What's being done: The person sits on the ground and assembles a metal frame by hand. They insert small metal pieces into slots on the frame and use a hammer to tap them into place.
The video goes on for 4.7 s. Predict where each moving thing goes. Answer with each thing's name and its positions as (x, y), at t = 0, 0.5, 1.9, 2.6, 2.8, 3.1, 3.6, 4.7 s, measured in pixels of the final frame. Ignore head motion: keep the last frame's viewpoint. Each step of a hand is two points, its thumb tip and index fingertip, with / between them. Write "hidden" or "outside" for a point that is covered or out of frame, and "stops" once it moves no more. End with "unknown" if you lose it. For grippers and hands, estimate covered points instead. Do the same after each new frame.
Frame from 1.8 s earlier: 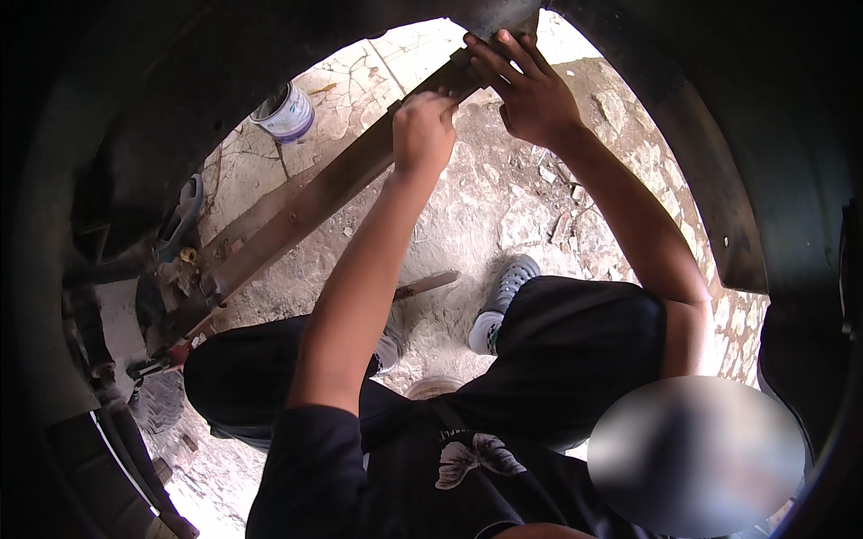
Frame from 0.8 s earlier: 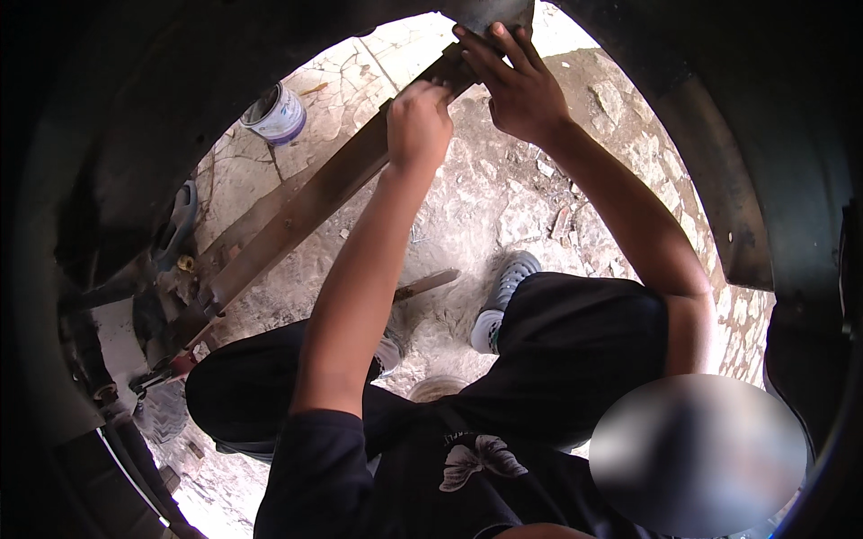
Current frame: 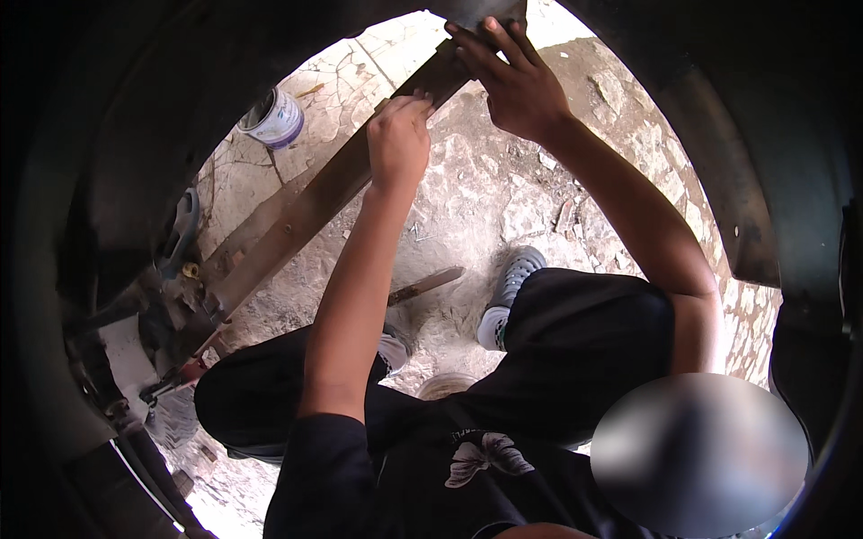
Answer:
folded reddish-brown sandpaper: (423, 96) (410, 90) (402, 88) (430, 68) (425, 86) (433, 65) (434, 76) (424, 89)
left hand: (424, 104)/(430, 97) (406, 97)/(413, 90) (395, 100)/(403, 96) (422, 80)/(433, 78) (413, 101)/(424, 98) (428, 78)/(437, 75) (426, 92)/(441, 82) (414, 103)/(428, 95)
right hand: (498, 80)/(459, 49) (481, 78)/(454, 38) stops

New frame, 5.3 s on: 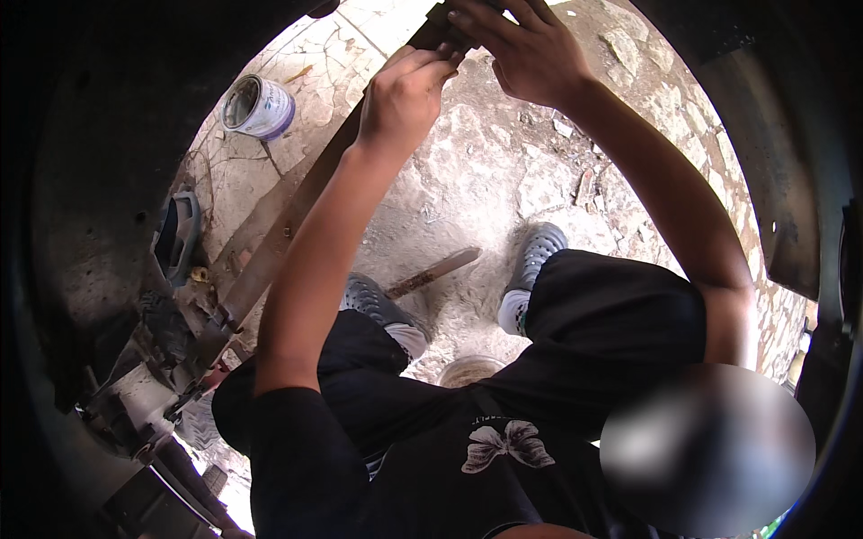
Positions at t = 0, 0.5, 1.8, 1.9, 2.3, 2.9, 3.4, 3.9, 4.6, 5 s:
folded reddish-brown sandpaper: (449, 50) (443, 42) (434, 40) (431, 36) (410, 33) (415, 32) (420, 38) (417, 34) (402, 60) (395, 70)
left hand: (443, 70)/(453, 62) (443, 60)/(450, 50) (434, 38)/(433, 33) (432, 34)/(432, 30) (409, 34)/(410, 36) (415, 36)/(418, 30) (422, 48)/(426, 39) (411, 48)/(423, 37) (393, 75)/(402, 68) (383, 85)/(397, 74)
right hand: (483, 46)/(455, 19) (483, 42)/(449, 12) (488, 50)/(447, 7) (489, 48)/(447, 4) (484, 49)/(442, 5) (488, 52)/(444, 8) (500, 49)/(453, 18) (496, 50)/(451, 19) (499, 54)/(447, 18) (510, 54)/(457, 20)

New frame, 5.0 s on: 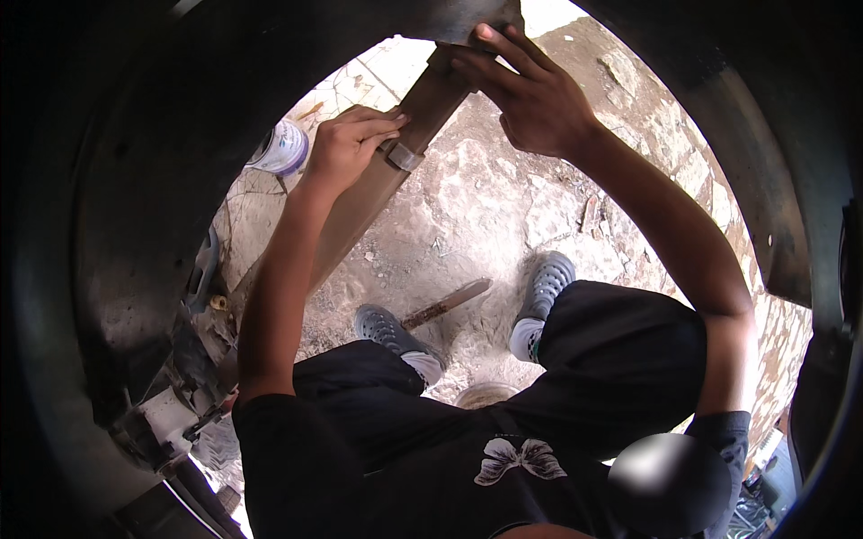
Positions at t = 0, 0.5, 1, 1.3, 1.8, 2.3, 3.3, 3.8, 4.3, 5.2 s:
wooden-handled wire brush: (446, 303) (446, 303) (446, 303) (446, 303) (441, 309) (472, 276) (407, 157) (388, 153) (362, 108) (410, 138)
folded reddish-brown sandpaper: (399, 115) (397, 113) (383, 129) (291, 174) (360, 253) (349, 236) (389, 216) (403, 217) (399, 214) (408, 218)
left hand: (389, 130)/(402, 119) (390, 131)/(400, 121) (374, 137)/(385, 124) (290, 184)/(293, 174) (366, 265)/(362, 256) (355, 248)/(353, 241) (390, 230)/(391, 222) (402, 232)/(401, 225) (401, 229)/(400, 217) (408, 234)/(406, 225)
right hand: (505, 94)/(454, 66) (504, 93)/(449, 63) (514, 106)/(456, 74) (526, 195)/(474, 183) (458, 303)/(452, 293) (497, 283)/(493, 259) (450, 172)/(430, 142) (446, 161)/(428, 122) (402, 110)/(389, 88) (467, 151)/(449, 118)

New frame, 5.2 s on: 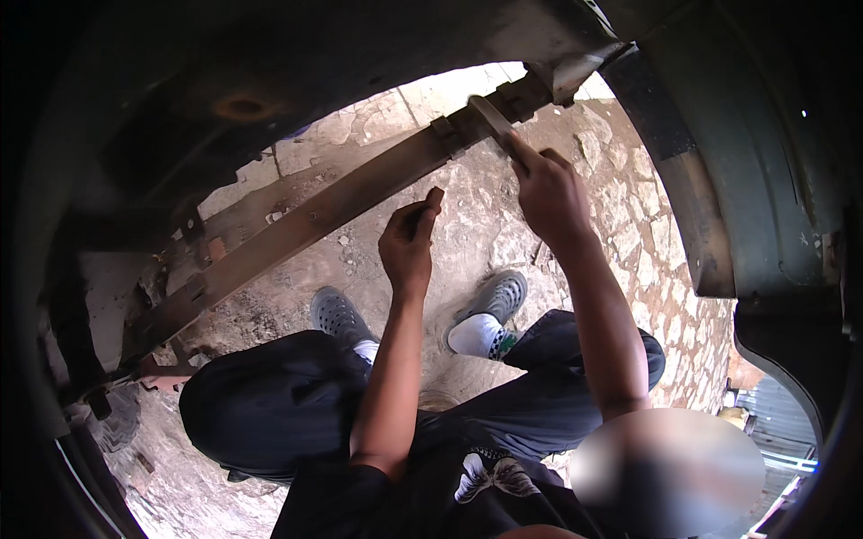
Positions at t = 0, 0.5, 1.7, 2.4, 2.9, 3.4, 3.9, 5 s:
wooden-handled wire brush: (499, 128) (504, 111) (525, 104) (513, 85) (512, 80) (515, 93) (541, 95) (542, 151)
folded reddish-brown sandpaper: (434, 198) (425, 194) (446, 213) (449, 220) (445, 234) (425, 235) (435, 234) (437, 232)
left hand: (432, 211)/(428, 205) (420, 207)/(419, 199) (440, 226)/(438, 220) (443, 229)/(442, 224) (440, 243)/(438, 235) (419, 242)/(419, 236) (432, 244)/(429, 238) (435, 242)/(435, 235)
right hand: (520, 156)/(511, 130) (522, 156)/(522, 124) (521, 147)/(521, 116) (503, 105)/(497, 76) (508, 102)/(492, 73) (528, 133)/(511, 96) (550, 140)/(539, 104) (537, 192)/(554, 158)

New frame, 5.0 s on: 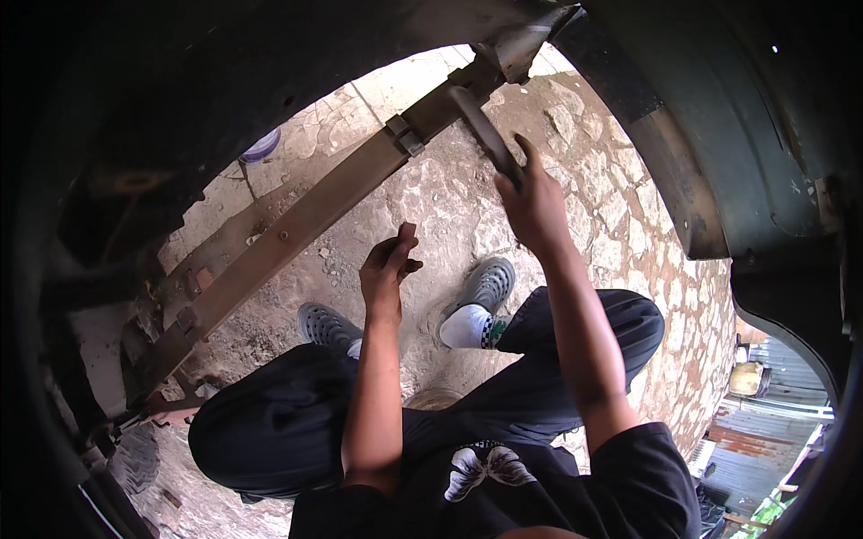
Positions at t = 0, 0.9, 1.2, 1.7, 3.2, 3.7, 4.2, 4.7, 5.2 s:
wooden-handled wire brush: (487, 136) (466, 107) (440, 90) (450, 80) (401, 105) (444, 226) (404, 276) (396, 273) (396, 273)
folded reddish-brown sandpaper: (407, 233) (403, 237) (394, 224) (396, 220) (392, 235) (382, 236) (384, 232) (397, 122) (405, 130)
left hand: (406, 244)/(406, 236) (400, 244)/(400, 239) (397, 233)/(396, 228) (390, 229)/(392, 224) (390, 242)/(391, 236) (381, 243)/(384, 234) (380, 230)/(381, 226) (396, 128)/(393, 124) (399, 135)/(396, 129)
right hand: (500, 177)/(513, 140) (479, 139)/(490, 145) (447, 103)/(462, 125) (447, 92)/(459, 115) (412, 122)/(428, 153) (460, 248)/(456, 273) (417, 289)/(431, 268) (428, 278)/(440, 253) (426, 275)/(437, 244)

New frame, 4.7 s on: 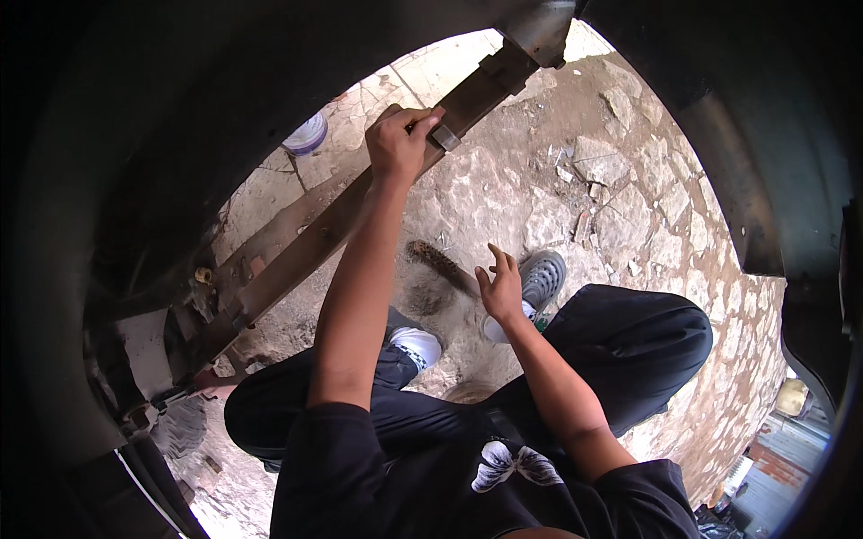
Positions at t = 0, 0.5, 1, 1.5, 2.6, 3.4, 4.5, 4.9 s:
folded reddish-brown sandpaper: (436, 115) (444, 122) (451, 111) (450, 121) (460, 109) (452, 114) (450, 112) (444, 121)
left hand: (435, 121)/(431, 117) (438, 128)/(434, 122) (444, 118)/(444, 108) (438, 127)/(440, 118) (454, 115)/(454, 108) (446, 119)/(447, 111) (442, 116)/(442, 108) (436, 126)/(435, 120)
right hand: (478, 270)/(492, 245) (474, 268)/(487, 237) (480, 269)/(487, 235) (492, 268)/(493, 230) (494, 273)/(489, 233) (503, 271)/(497, 235) (496, 269)/(490, 232) (495, 271)/(487, 235)

